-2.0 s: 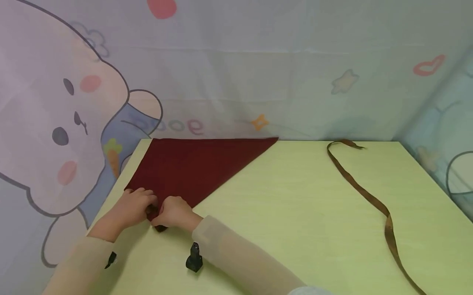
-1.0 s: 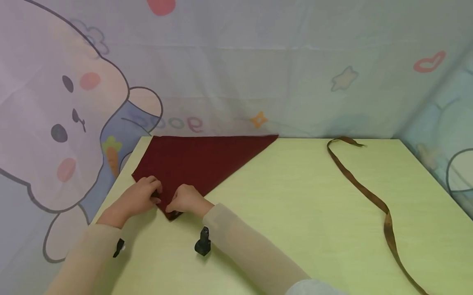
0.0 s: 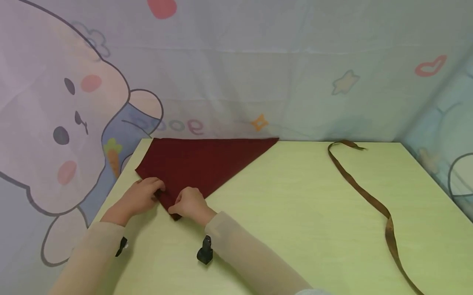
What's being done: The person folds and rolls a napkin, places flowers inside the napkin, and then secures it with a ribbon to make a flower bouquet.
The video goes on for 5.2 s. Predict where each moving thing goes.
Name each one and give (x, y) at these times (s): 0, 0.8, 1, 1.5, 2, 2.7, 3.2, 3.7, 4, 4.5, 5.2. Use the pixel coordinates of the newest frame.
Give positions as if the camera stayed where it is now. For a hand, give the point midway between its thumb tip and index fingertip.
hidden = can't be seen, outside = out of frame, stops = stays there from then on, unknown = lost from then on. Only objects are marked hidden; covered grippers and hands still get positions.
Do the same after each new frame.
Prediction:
dark red napkin: (192, 166) (193, 165) (194, 166) (197, 167) (199, 169) (200, 170) (200, 170) (201, 175) (203, 181) (207, 194) (210, 195)
left hand: (162, 192) (164, 185) (166, 188) (170, 189) (172, 191) (174, 189) (175, 188) (180, 196) (184, 207) (192, 223) (195, 226)
right hand: (177, 207) (178, 205) (182, 204) (187, 205) (187, 203) (191, 206) (193, 204) (201, 207) (209, 215) (225, 226) (228, 234)

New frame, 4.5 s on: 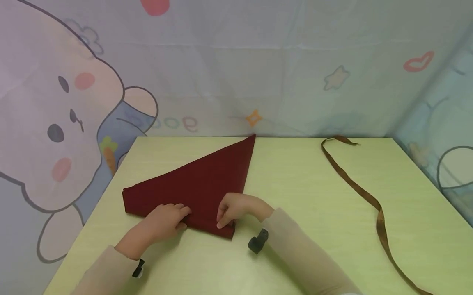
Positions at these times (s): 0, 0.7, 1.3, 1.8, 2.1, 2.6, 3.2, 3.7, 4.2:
left hand: (188, 218) (191, 221) (192, 215) (192, 213) (193, 210) (193, 209) stops
right hand: (220, 220) (223, 228) (224, 222) (227, 218) (230, 219) (231, 213) (235, 214) (236, 210) (239, 206)

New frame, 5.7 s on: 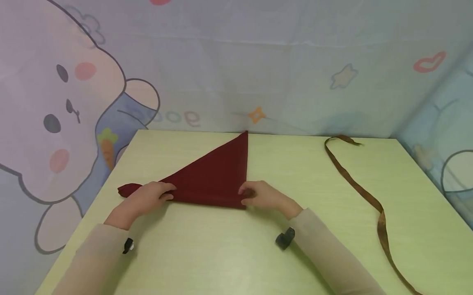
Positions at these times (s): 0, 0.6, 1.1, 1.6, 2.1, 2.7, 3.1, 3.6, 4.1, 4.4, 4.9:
dark red napkin: (205, 180) (205, 180) (206, 178) (207, 176) (205, 175) (206, 173) (206, 173) (206, 171) (207, 170) stops
left hand: (177, 191) (178, 187) (184, 188) (189, 184) (199, 185) (206, 182) (206, 180) (209, 179) (211, 178) (210, 176) (212, 174)
right hand: (239, 196) (234, 194) (235, 190) (233, 190) (232, 188) (233, 185) (233, 185) (234, 182) (236, 182) (236, 179) (237, 178)

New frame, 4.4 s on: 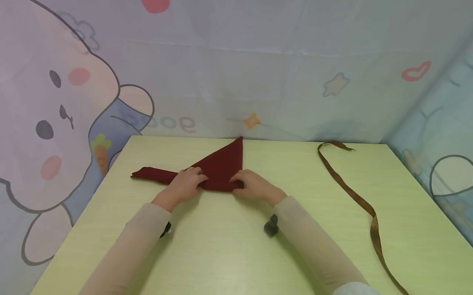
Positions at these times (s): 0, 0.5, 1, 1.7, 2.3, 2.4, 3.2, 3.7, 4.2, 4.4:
left hand: (204, 181) (207, 179) (206, 179) (208, 176) (210, 180) (211, 182) (214, 185) stops

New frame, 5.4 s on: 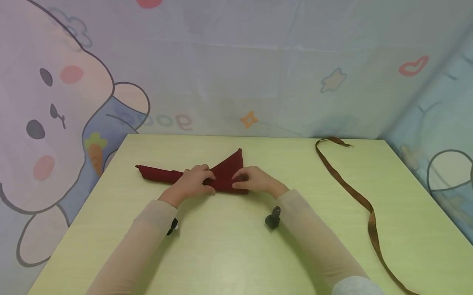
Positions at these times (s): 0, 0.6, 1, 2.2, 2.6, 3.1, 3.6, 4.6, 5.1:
dark red napkin: (197, 178) (197, 175) (196, 174) (196, 173) (195, 172) (194, 170) (194, 167) (196, 163) (196, 162)
left hand: (216, 184) (216, 178) (215, 178) (215, 175) (216, 173) (217, 172) (219, 168) (224, 165) (224, 163)
right hand: (232, 180) (232, 181) (232, 179) (233, 176) (233, 175) (232, 173) (234, 171) (236, 168) (236, 167)

